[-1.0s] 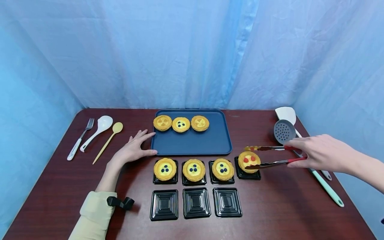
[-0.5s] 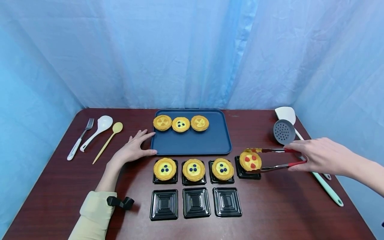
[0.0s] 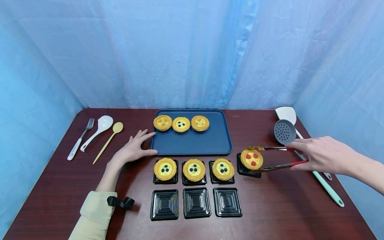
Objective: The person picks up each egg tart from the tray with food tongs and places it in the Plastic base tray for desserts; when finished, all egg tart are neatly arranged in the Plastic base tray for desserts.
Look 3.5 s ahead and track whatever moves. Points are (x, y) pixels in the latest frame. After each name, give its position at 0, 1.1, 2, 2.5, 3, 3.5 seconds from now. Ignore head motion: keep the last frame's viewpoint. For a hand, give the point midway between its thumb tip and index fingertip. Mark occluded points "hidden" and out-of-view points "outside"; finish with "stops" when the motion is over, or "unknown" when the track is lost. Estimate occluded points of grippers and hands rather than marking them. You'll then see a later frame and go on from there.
metal food tongs with red handles: (280, 157) (280, 156) (277, 157) (278, 158) (278, 150) (243, 120)
right hand: (290, 160) (291, 158) (286, 158) (286, 158) (287, 151) (251, 121)

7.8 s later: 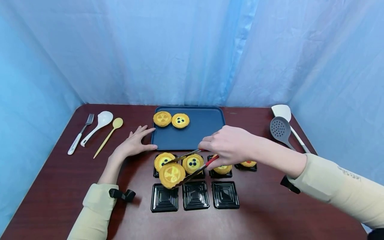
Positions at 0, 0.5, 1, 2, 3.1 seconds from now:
metal food tongs with red handles: hidden (187, 178) (186, 180) (185, 180) (190, 165)

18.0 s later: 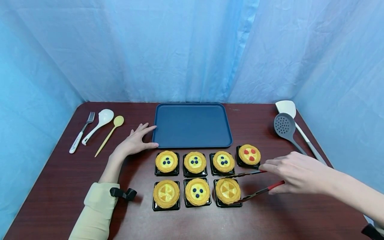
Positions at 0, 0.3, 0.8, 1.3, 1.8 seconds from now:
metal food tongs with red handles: (257, 183) (257, 183) (257, 183) (255, 175) hidden
right hand: (266, 182) (266, 182) (267, 182) (265, 174) unknown

